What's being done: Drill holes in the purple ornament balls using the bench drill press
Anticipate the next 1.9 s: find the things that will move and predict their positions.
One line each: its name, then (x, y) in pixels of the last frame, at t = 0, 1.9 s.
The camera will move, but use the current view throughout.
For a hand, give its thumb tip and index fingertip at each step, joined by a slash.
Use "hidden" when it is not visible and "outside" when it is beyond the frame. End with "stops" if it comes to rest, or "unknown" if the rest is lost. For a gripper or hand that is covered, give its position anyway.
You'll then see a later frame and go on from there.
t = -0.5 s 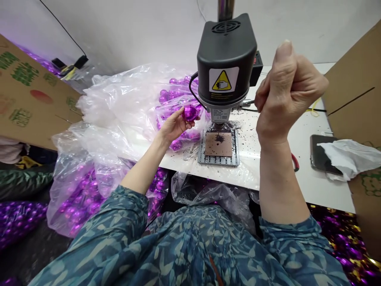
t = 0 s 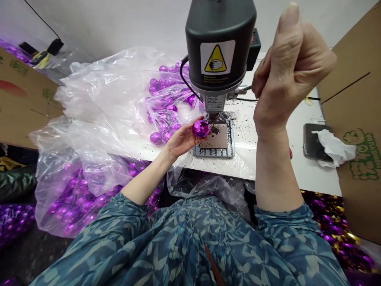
purple ornament ball: (201, 129) (219, 165)
left hand: (194, 122)/(201, 116) (230, 169)/(231, 170)
right hand: (294, 8)/(264, 76) (209, 169)/(205, 152)

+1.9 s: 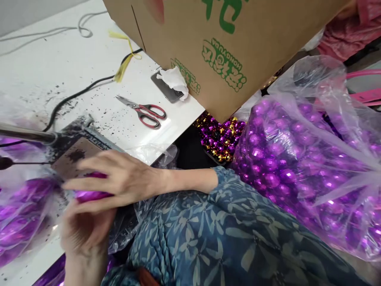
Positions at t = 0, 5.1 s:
left hand: (89, 186)/(118, 173) (124, 170)/(130, 162)
right hand: (86, 204)/(61, 196) (210, 115)/(216, 109)

